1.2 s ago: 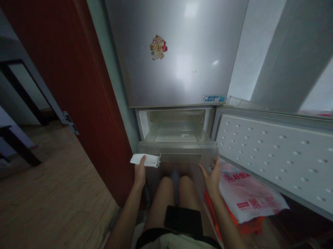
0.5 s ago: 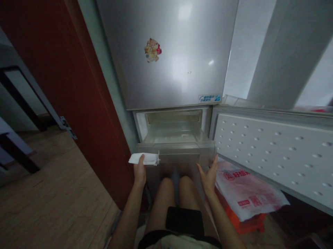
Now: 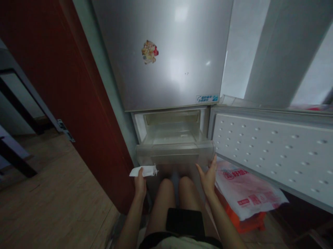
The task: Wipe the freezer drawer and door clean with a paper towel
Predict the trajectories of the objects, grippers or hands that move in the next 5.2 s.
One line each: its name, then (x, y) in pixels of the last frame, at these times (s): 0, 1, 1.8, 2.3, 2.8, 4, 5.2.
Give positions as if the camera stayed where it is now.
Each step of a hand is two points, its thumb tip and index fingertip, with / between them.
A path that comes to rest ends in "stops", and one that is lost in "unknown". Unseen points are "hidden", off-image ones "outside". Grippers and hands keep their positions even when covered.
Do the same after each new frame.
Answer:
white folded paper towel: (144, 171) (141, 163) (142, 159) (143, 170) (142, 160) (145, 175) (160, 181)
left hand: (143, 168)/(143, 166) (139, 159)/(139, 158) (140, 156)/(140, 154) (142, 168)/(143, 166) (141, 156)/(141, 154) (144, 171)/(144, 170) (159, 179)/(156, 176)
right hand: (197, 163)/(215, 155) (197, 163)/(215, 156) (197, 163)/(215, 155) (197, 163)/(215, 155) (197, 164)/(215, 156) (197, 164)/(215, 156) (207, 170)/(224, 161)

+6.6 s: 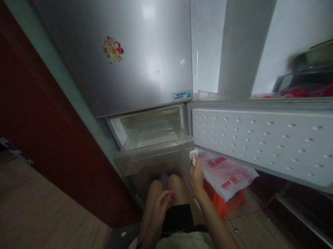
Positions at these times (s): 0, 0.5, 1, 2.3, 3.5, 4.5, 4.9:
white folded paper towel: (194, 156) (190, 153) (188, 152) (186, 157) (192, 148) (191, 156) (189, 156)
left hand: (171, 194)/(174, 195) (173, 194)/(176, 196) (159, 160)/(161, 153) (155, 154)/(158, 144) stops
right hand: (193, 163)/(191, 156) (188, 157)/(188, 153) (186, 156)/(184, 152) (186, 160)/(183, 157) (191, 152)/(189, 150) (192, 160)/(189, 157) (189, 160)/(186, 158)

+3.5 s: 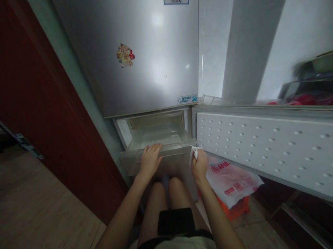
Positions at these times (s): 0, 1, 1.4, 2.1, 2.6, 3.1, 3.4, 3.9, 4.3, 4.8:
white folded paper towel: (196, 151) (195, 159) (193, 159) (188, 164) (187, 159) (186, 156) (188, 155) (187, 165) (189, 149) (188, 165)
right hand: (195, 155)/(193, 153) (195, 163)/(192, 160) (193, 163)/(189, 161) (190, 170)/(185, 164) (188, 165)/(184, 159) (188, 161)/(184, 157) (188, 159)/(185, 155) (189, 170)/(186, 164) (189, 153)/(186, 150) (189, 170)/(185, 166)

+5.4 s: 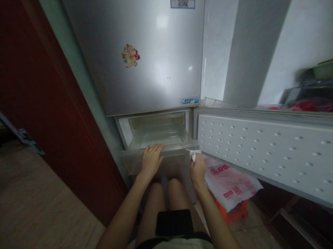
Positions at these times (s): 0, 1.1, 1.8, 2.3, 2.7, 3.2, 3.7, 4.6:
white folded paper towel: (194, 154) (195, 162) (192, 158) (187, 166) (173, 178) (167, 165) (166, 165) (164, 158)
left hand: (162, 156)/(164, 146) (161, 156)/(165, 146) (162, 156)/(164, 146) (162, 156)/(165, 146) (164, 153)/(163, 144) (148, 141)/(149, 142) (149, 142)/(149, 146) (150, 143)/(149, 146)
right hand: (194, 159)/(191, 155) (195, 166)/(192, 162) (191, 161)/(189, 157) (188, 171)/(185, 165) (181, 169)/(177, 168) (178, 160)/(174, 157) (167, 163)/(171, 158) (165, 158)/(166, 152)

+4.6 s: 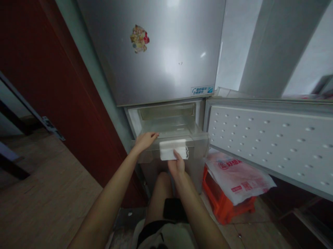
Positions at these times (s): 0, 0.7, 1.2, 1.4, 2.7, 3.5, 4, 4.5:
white folded paper towel: (173, 149) (176, 150) (161, 150) (161, 150) (160, 151) (174, 149) (167, 150) (177, 149)
right hand: (174, 149)/(174, 143) (177, 153)/(177, 145) (162, 153)/(164, 145) (161, 153)/(163, 144) (161, 153)/(162, 146) (175, 152)/(175, 144) (169, 153)/(169, 145) (178, 152)/(179, 144)

